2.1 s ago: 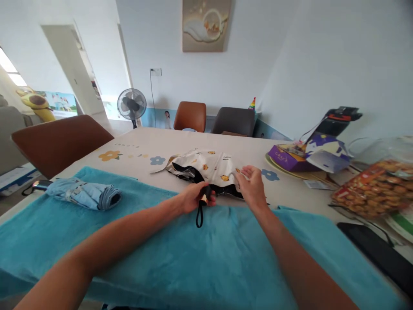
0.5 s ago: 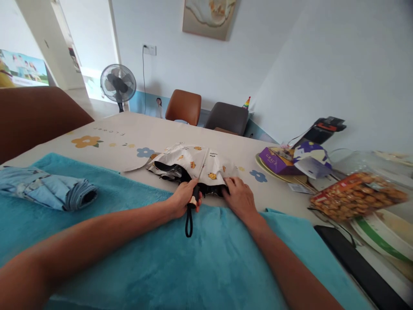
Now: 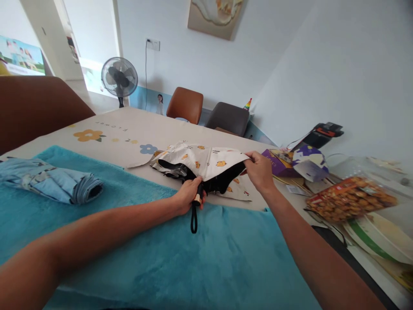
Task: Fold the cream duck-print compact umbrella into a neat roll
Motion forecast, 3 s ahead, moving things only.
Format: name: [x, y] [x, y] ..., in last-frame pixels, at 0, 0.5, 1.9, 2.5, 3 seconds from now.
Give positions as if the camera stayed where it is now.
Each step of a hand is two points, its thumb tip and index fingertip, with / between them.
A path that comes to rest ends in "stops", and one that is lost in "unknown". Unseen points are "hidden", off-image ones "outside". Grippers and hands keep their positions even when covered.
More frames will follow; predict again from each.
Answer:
cream duck-print compact umbrella: [203, 166] [193, 162] [195, 166] [194, 164] [204, 172]
left hand: [201, 177]/[205, 187] [202, 179]/[207, 188] [203, 183]/[207, 188] [205, 181]/[207, 189] [208, 187]/[212, 200]
right hand: [243, 157]/[237, 156] [200, 138]/[198, 138] [206, 178]/[207, 179] [205, 174]/[205, 181] [211, 146]/[215, 149]

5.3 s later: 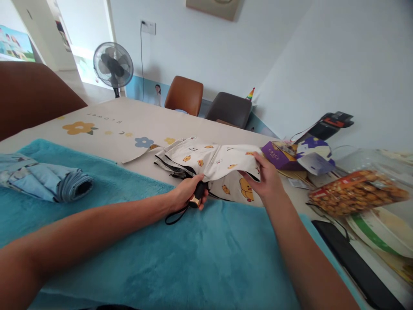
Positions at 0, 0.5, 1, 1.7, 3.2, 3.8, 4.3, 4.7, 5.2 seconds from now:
cream duck-print compact umbrella: [210, 167] [202, 164] [196, 163] [200, 164] [209, 164] [206, 166] [199, 165] [200, 163] [198, 166]
left hand: [204, 176]/[208, 191] [204, 177]/[208, 188] [212, 178]/[206, 192] [202, 178]/[205, 189] [205, 178]/[210, 189] [206, 183]/[209, 194] [206, 181]/[205, 196] [201, 176]/[207, 190] [202, 177]/[208, 190]
right hand: [252, 152]/[248, 154] [225, 123]/[227, 129] [201, 127]/[201, 131] [229, 152]/[230, 150] [251, 158]/[249, 155] [232, 141]/[230, 140] [212, 131]/[212, 130] [219, 110]/[220, 110] [194, 148]/[197, 144]

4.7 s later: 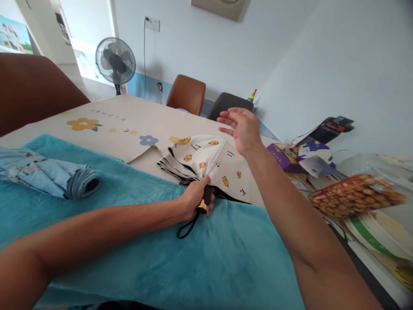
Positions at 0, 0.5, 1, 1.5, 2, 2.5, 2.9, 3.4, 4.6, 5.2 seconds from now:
cream duck-print compact umbrella: [206, 164] [202, 166] [199, 167] [196, 168] [196, 164] [201, 163] [203, 148] [205, 161] [205, 165] [201, 164]
left hand: [207, 177]/[213, 190] [208, 177]/[213, 190] [210, 179]/[213, 192] [211, 179]/[214, 193] [212, 179]/[214, 190] [206, 169]/[210, 177] [196, 157]/[202, 162] [203, 170]/[211, 178] [206, 178]/[212, 189] [205, 177]/[213, 187]
right hand: [228, 111]/[228, 111] [199, 148]/[201, 144] [179, 152]/[177, 156] [182, 157]/[174, 160] [172, 157]/[170, 159] [222, 147]/[225, 138] [217, 165]/[213, 173] [232, 169]/[234, 173] [224, 132]/[222, 127] [195, 113]/[195, 113]

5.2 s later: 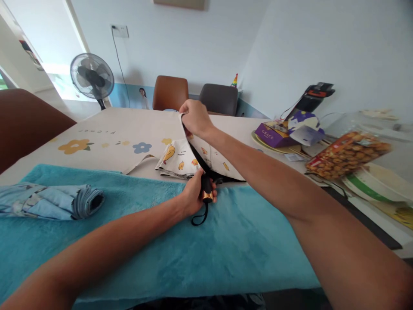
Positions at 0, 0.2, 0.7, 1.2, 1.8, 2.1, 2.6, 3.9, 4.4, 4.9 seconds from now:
cream duck-print compact umbrella: [197, 158] [199, 162] [200, 160] [208, 160] [212, 159] [212, 160] [211, 160] [198, 161] stops
left hand: [203, 170]/[212, 178] [204, 172]/[212, 178] [206, 175]/[213, 181] [209, 173]/[208, 181] [208, 175]/[217, 181] [210, 177]/[219, 184] [214, 175]/[218, 190] [213, 176]/[216, 184] [213, 175]/[216, 187] [205, 173]/[210, 179]
right hand: [180, 111]/[180, 111] [176, 135]/[174, 127] [217, 171]/[210, 164] [212, 184]/[208, 169] [219, 177]/[213, 173] [219, 176]/[213, 175] [224, 179]/[214, 182] [198, 161]/[196, 162] [196, 148]/[194, 141] [203, 137]/[201, 133]

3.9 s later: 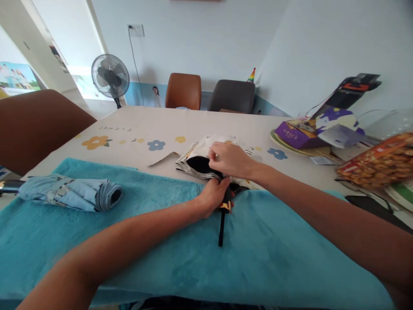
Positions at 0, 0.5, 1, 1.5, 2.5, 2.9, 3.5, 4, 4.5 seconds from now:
cream duck-print compact umbrella: [213, 161] [213, 162] [214, 161] [242, 149] [230, 162] [231, 159] [231, 161] [229, 159] [219, 159]
left hand: [229, 178]/[232, 187] [229, 177]/[233, 190] [220, 174]/[226, 181] [223, 172]/[230, 174] [220, 177]/[229, 188] [219, 177]/[228, 186] stops
right hand: [213, 161]/[211, 162] [211, 147]/[208, 140] [219, 136]/[217, 132] [277, 148]/[271, 148] [228, 171]/[229, 172] [271, 156]/[272, 161] [260, 168]/[262, 145] [278, 157]/[274, 151] [211, 126]/[218, 124]

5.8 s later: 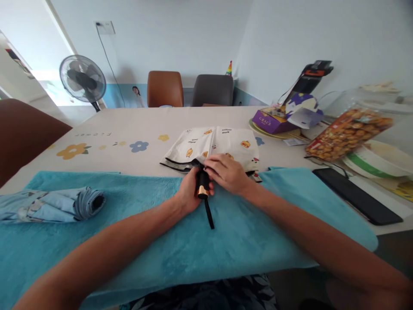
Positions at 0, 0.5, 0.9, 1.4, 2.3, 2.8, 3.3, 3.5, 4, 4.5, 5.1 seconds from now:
cream duck-print compact umbrella: [210, 152] [213, 152] [214, 151] [213, 152] [208, 153] [204, 152] [205, 152] [211, 150] [198, 152] [205, 150] [205, 147]
left hand: [201, 168]/[209, 171] [203, 172]/[212, 174] [210, 165]/[212, 176] [208, 168]/[208, 177] [206, 168]/[208, 175] [198, 166]/[204, 172] stops
right hand: [210, 166]/[203, 162] [217, 171]/[207, 169] [221, 168]/[210, 160] [212, 156]/[207, 157] [177, 151]/[177, 157] [217, 121]/[218, 114] unknown

